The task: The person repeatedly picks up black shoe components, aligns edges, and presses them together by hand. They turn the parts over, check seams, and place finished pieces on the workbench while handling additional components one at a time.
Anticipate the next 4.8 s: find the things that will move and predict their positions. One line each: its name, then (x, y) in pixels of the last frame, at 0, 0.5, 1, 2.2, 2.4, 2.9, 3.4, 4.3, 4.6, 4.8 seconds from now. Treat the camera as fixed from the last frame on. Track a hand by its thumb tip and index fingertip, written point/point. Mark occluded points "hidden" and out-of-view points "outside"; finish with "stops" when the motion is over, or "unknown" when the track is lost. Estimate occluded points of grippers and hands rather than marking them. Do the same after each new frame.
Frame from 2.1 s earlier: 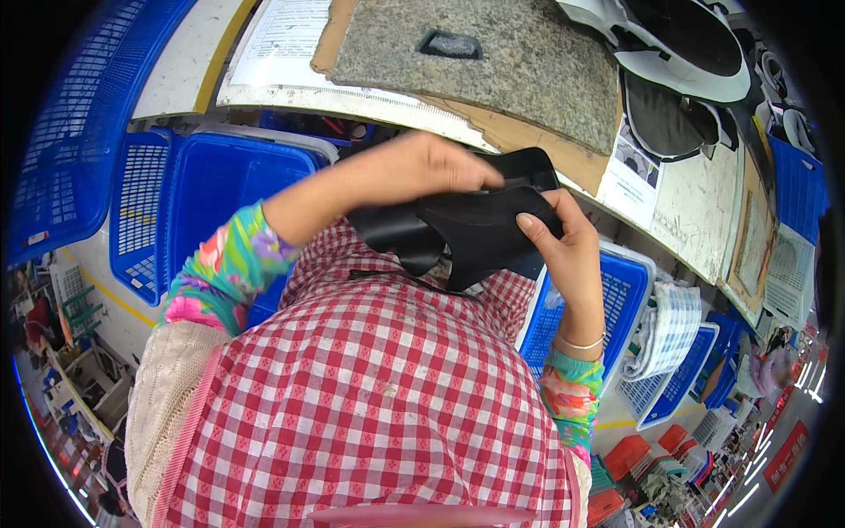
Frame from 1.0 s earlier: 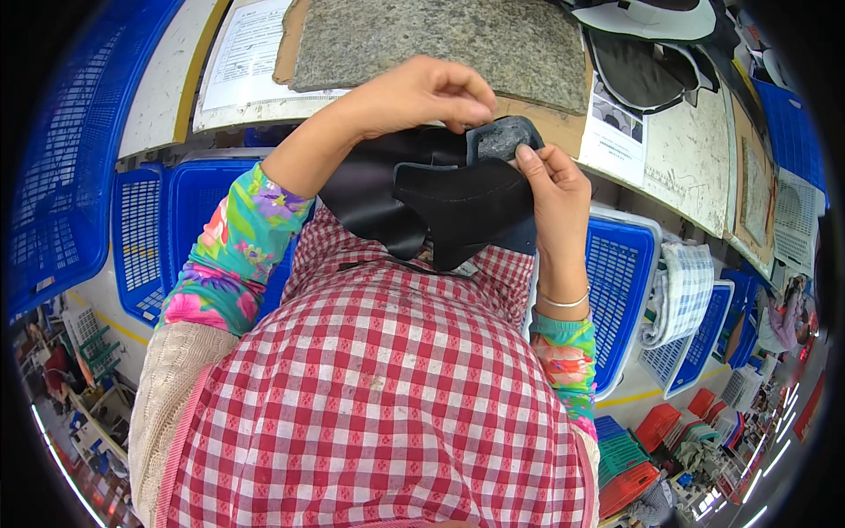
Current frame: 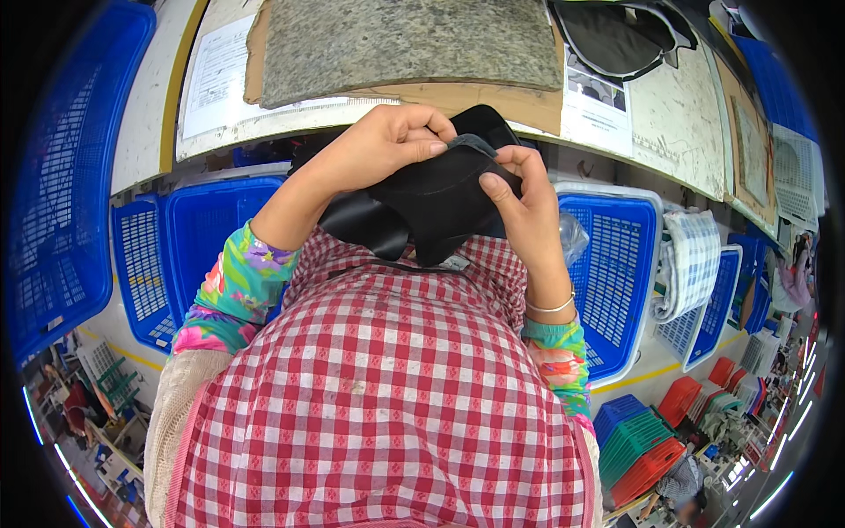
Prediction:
black shoe upper: (422, 195) (427, 192) (423, 192) (422, 191) (422, 190) (421, 195) (417, 192) (406, 182) (405, 180) (413, 193)
small dark gray foam pad: (471, 143) (468, 145) (469, 144) (470, 142) (469, 142) (466, 140) (454, 142) hidden hidden hidden
left hand: (443, 147)/(450, 145) (440, 150)/(454, 146) (432, 155)/(450, 149) (446, 146)/(462, 147) (443, 149)/(457, 147) (432, 180)/(451, 164) (434, 177)/(430, 171) (470, 145)/(449, 155) (460, 141)/(444, 149) (453, 150)/(444, 142)
right hand: (477, 176)/(494, 157) (476, 178)/(483, 162) (476, 179)/(483, 163) (478, 175)/(484, 160) (476, 175)/(483, 160) (476, 172)/(482, 160) (469, 173)/(477, 162) (450, 175)/(473, 167) (446, 171)/(469, 162) (446, 169)/(466, 159)

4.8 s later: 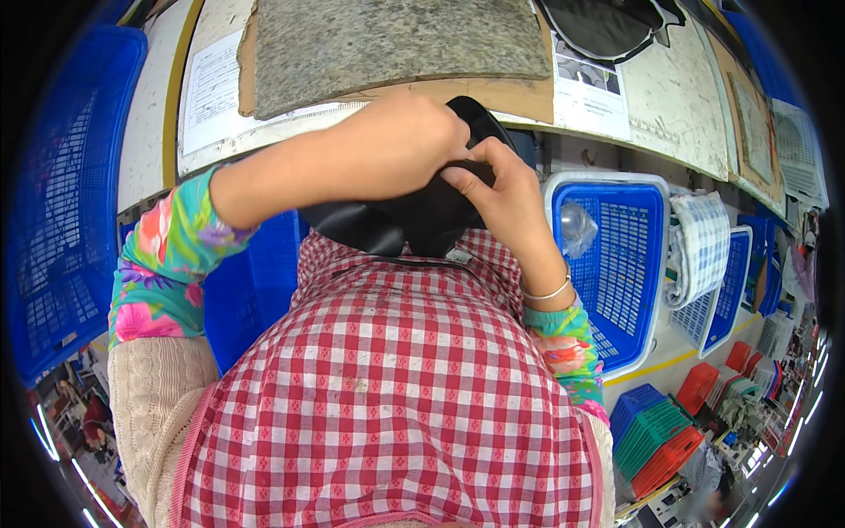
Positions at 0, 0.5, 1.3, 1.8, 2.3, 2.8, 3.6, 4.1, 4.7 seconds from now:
black shoe upper: (409, 205) (424, 198) (441, 97) (224, 19) (162, 44) stops
black shoe upper with gray lining: hidden hidden outside outside outside (402, 48) (398, 44) (439, 21) (468, 41)
left hand: (448, 156)/(438, 148) (432, 189)/(427, 179) (349, 63)/(356, 17) (138, 105)/(126, 69) (115, 51)/(115, 34) (314, 138)/(327, 89) (357, 124)/(370, 110) (358, 63)/(367, 38) (380, 105)/(388, 80)
right hand: (443, 175)/(464, 163) (458, 165)/(468, 160) (471, 97)/(482, 83) outside outside (547, 50)/(502, 17) outside (555, 177)/(495, 166) (621, 131)/(622, 95)

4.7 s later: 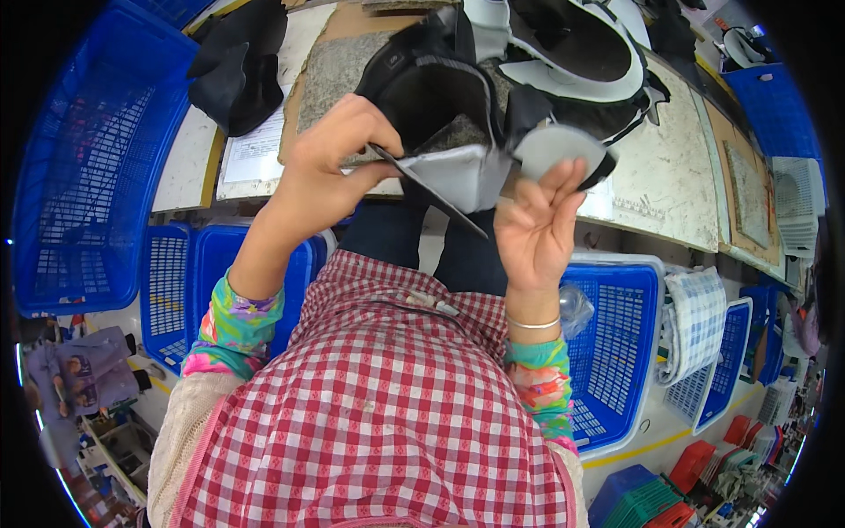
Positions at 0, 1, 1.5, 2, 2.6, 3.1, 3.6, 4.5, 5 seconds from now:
black shoe upper with gray lining: (456, 125) (434, 139) (420, 135) (428, 128) (427, 99) (438, 135) (446, 204) (422, 251) (437, 243)
left hand: (388, 167)/(394, 150) (387, 199)/(390, 177) (386, 184)/(384, 169) (404, 112)/(402, 78) (386, 108)/(399, 111) (407, 149)/(444, 152) (308, 149)/(320, 158) (377, 241)/(386, 225) (419, 269)/(413, 270)
right hand: (574, 193)/(570, 162) (461, 191)/(451, 177) (463, 243)/(443, 193) (444, 161)/(456, 153) (456, 102)/(453, 90) (455, 127)/(453, 118) (465, 248)/(480, 241) (445, 307)/(433, 296) (431, 284)/(439, 270)

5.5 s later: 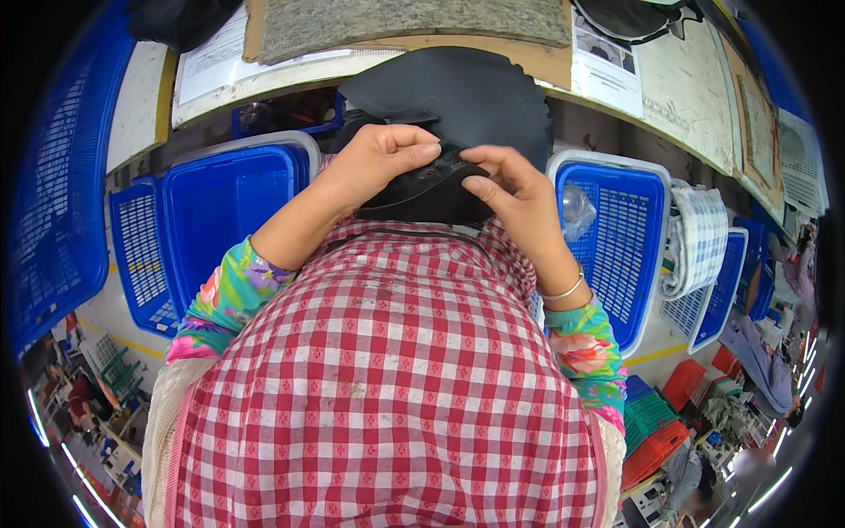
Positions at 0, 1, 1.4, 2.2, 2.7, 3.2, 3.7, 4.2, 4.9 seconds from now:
black shoe upper with gray lining: (446, 132) (442, 130) (443, 131) (389, 162) (463, 164) (474, 157) stops
left hand: (434, 157)/(444, 154) (431, 165)/(450, 150) (436, 159)/(451, 149) (420, 127)/(399, 133) (476, 125)/(480, 129) (471, 117)/(483, 127) (464, 115)/(476, 127) (457, 112)/(466, 126) (441, 146)/(453, 106)
right hand: (466, 182)/(473, 166) (453, 168)/(473, 171) (453, 167)/(471, 170) (431, 168)/(454, 153) (496, 190)/(495, 173) (489, 174)/(485, 169) (480, 167)/(476, 158) (474, 180)/(478, 172) (479, 170)/(479, 159)

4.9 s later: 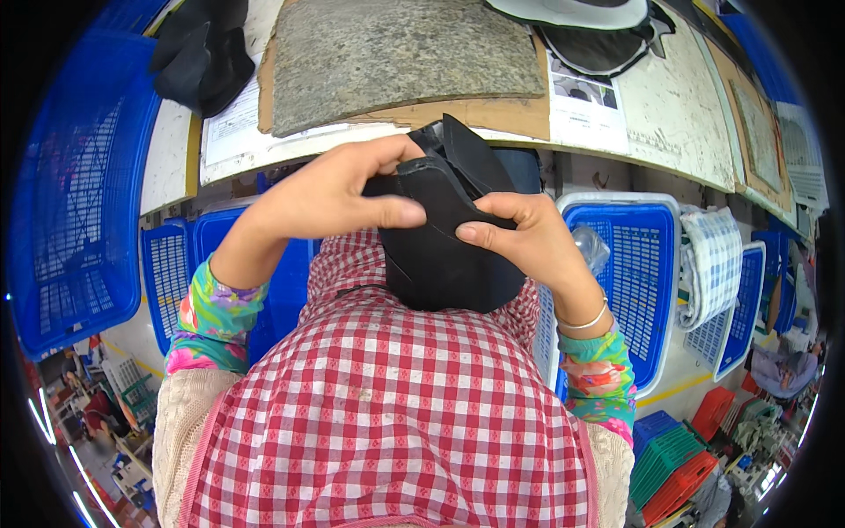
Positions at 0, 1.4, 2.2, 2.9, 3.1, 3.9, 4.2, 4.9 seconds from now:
black shoe upper with gray lining: (449, 222) (462, 229) (456, 230) (457, 227) (458, 229) (472, 240) (473, 245) (451, 223)
left hand: (415, 216)/(427, 177) (414, 172)/(399, 172) (421, 172)/(413, 172) (425, 206)/(424, 183) (423, 207)/(420, 185) (409, 204)/(407, 152) (413, 202)/(419, 156) (393, 185)/(391, 174)
right hand: (456, 231)/(459, 220) (416, 217)/(447, 206) (431, 220)/(445, 210) (448, 242)/(454, 208) (432, 250)/(438, 210) (396, 196)/(406, 168) (404, 189)/(413, 166) (453, 232)/(477, 212)

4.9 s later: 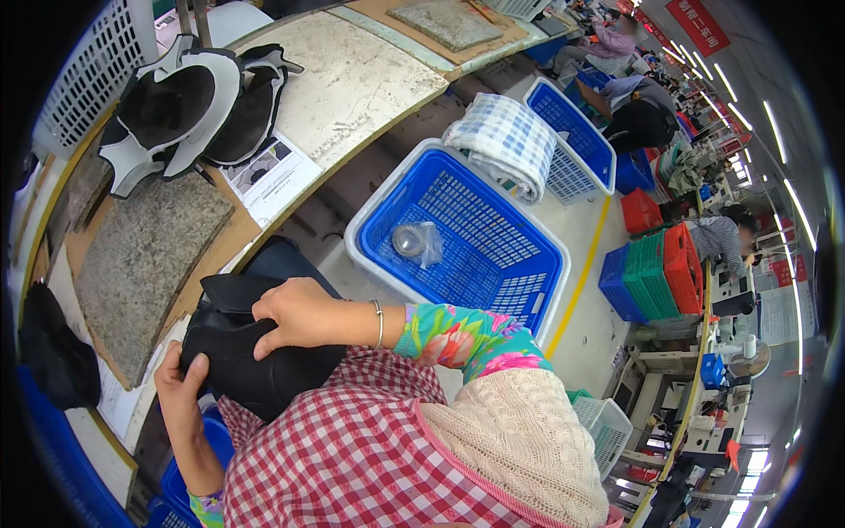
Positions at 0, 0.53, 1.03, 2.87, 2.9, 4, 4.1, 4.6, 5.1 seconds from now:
black shoe upper with gray lining: (257, 347) (149, 398) (197, 332) (170, 282) (170, 283) (176, 293) (173, 305) (161, 285) (172, 327)
small dark gray foam pad: hidden hidden hidden (177, 259) (175, 257) (164, 274) (150, 307) (129, 327) hidden
left hand: (205, 360)/(202, 354) (118, 304)/(138, 304) (99, 380)/(101, 318) (194, 359)/(157, 324) (191, 352)/(158, 322) (166, 310)/(169, 312) (155, 317)/(162, 316) (164, 345)/(142, 306) (187, 375)/(173, 363)
right hand: (262, 352)/(266, 323) (186, 342)/(165, 296) (183, 340)/(159, 306) (229, 251)/(197, 266) (228, 251)/(196, 267) (224, 282)/(201, 294) (226, 291)/(205, 303) (199, 221)/(181, 227) (251, 309)/(217, 317)

